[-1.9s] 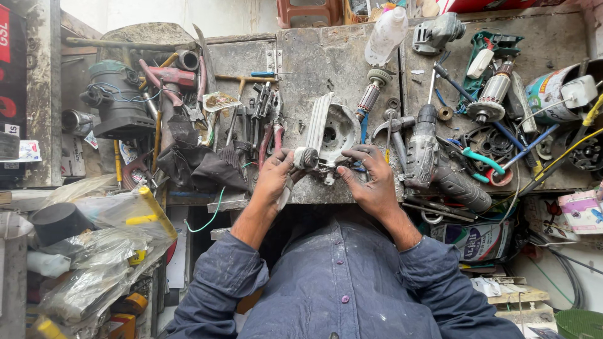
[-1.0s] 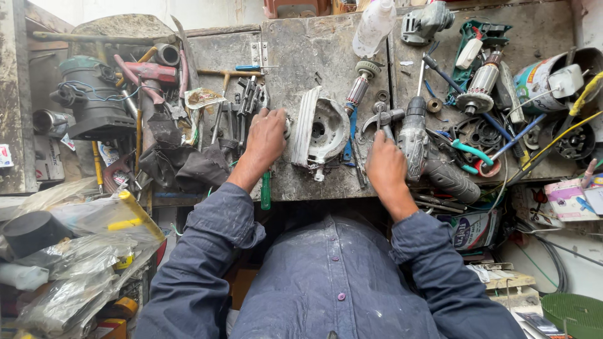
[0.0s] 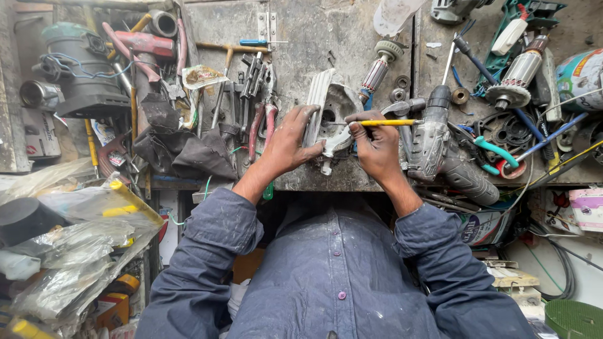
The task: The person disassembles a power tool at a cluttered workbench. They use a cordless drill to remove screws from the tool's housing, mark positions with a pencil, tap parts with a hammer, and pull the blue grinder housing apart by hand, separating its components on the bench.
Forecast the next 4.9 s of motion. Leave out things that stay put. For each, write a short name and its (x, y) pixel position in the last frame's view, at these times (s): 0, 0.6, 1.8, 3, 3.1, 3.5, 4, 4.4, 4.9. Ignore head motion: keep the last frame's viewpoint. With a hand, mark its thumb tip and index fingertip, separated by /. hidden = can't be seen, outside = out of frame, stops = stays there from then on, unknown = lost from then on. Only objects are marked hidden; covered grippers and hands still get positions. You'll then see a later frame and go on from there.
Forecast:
yellow-handled thin brush: (379, 122) (370, 125) (366, 118) (368, 119) (367, 119) (369, 120) (400, 120) (398, 130) (368, 119)
right hand: (351, 123)/(348, 121) (345, 125)/(343, 121) (343, 121)/(341, 116) (342, 122)/(343, 118) (341, 120)/(344, 117) (340, 118)/(345, 119) (379, 130)/(385, 130) (363, 127)/(366, 124) (340, 120)/(339, 118)

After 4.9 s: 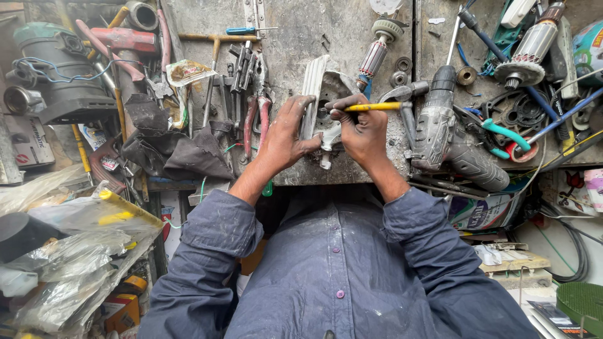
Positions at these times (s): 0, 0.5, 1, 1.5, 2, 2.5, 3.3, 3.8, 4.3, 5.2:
yellow-handled thin brush: (367, 107) (370, 101) (372, 97) (369, 96) (370, 101) (459, 110) (418, 91) (388, 94) (392, 95) (376, 109)
left hand: (320, 138)/(312, 97) (320, 137)/(312, 98) (320, 138)/(312, 97) (320, 137)/(312, 97) (320, 139)/(312, 97) (326, 133)/(316, 95) (356, 158)/(360, 149) (307, 95)/(303, 80) (322, 109)/(319, 83) (321, 107)/(321, 85)
right hand: (339, 109)/(337, 107) (345, 105)/(343, 102) (345, 104)/(342, 103) (344, 110)/(343, 105) (342, 106)/(348, 101) (421, 106)/(425, 104) (402, 110)/(421, 101) (390, 110)/(400, 103) (388, 115)/(397, 100) (366, 107)/(356, 109)

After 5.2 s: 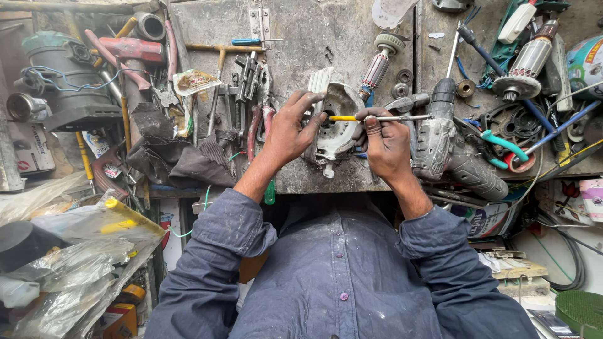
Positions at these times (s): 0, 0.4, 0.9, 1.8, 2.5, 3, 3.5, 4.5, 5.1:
yellow-handled thin brush: (377, 119) (369, 119) (363, 118) (362, 119) (358, 125) (361, 120) (358, 125) (354, 126) (419, 111)
right hand: (367, 117)/(357, 118) (355, 119)/(350, 118) (350, 122)/(344, 115) (351, 120)/(344, 114) (348, 125)/(342, 116) (347, 122)/(343, 115) (347, 126)/(342, 117) (349, 126)/(347, 121) (404, 103)/(423, 107)

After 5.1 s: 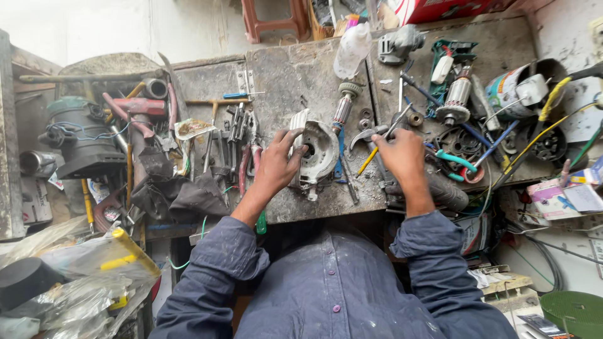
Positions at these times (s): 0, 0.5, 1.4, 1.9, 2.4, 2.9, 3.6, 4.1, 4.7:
left hand: (307, 146)/(303, 128) (224, 183)/(198, 160) (211, 176)/(190, 172) (207, 171)/(198, 178) (345, 127)/(341, 87) (334, 123)/(330, 85) (339, 123)/(332, 83) unknown
right hand: (373, 137)/(390, 139) (376, 134)/(393, 128) (445, 138)/(453, 134) (438, 155)/(446, 148) (405, 276)/(411, 272) (364, 306)/(368, 303) (348, 239)/(349, 237) (390, 132)/(396, 129) (411, 128)/(413, 123)

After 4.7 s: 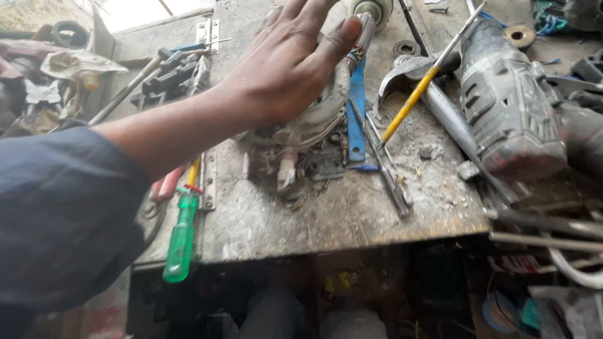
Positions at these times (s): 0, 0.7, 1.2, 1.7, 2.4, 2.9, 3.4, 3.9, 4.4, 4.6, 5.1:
blue motor housing with handle: hidden outside outside outside outside outside (377, 315) (504, 254) (458, 266) (467, 299) (475, 238)
right hand: (485, 140)/(487, 135) outside outside outside outside outside (448, 333)/(432, 316) outside/(543, 267) (563, 327)/(499, 291) outside/(508, 329) outside/(563, 279)

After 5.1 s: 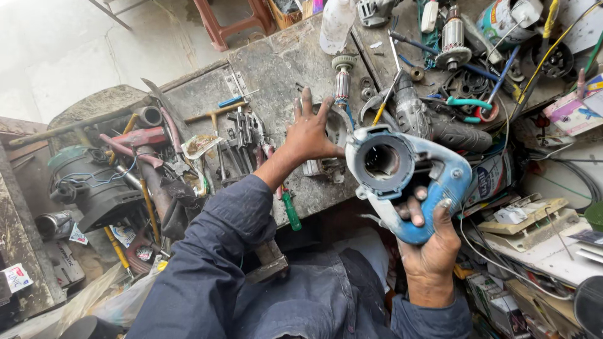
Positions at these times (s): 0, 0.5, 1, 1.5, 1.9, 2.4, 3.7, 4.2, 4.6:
silver metal gear housing with base plate: (330, 137) (330, 137) (330, 137) (327, 129) (296, 120) (257, 93) (253, 103) stops
blue motor housing with handle: (408, 179) (438, 159) (418, 160) (411, 155) (426, 146) (397, 154) (357, 170) (347, 163) (338, 167)
left hand: (346, 155)/(330, 98) (351, 158)/(332, 96) (354, 163)/(331, 95) (342, 154)/(319, 93) (309, 132)/(270, 85) (273, 99)/(228, 63) (312, 150)/(311, 143) (300, 142)/(300, 138) (297, 142)/(299, 137)
right hand: (449, 207)/(433, 183) (496, 204)/(457, 187) (455, 187)/(434, 173) (447, 167)/(427, 166) (457, 160)/(440, 161) (428, 168)/(411, 169) (382, 175)/(371, 183) (363, 173)/(358, 177) (382, 154)/(371, 162)

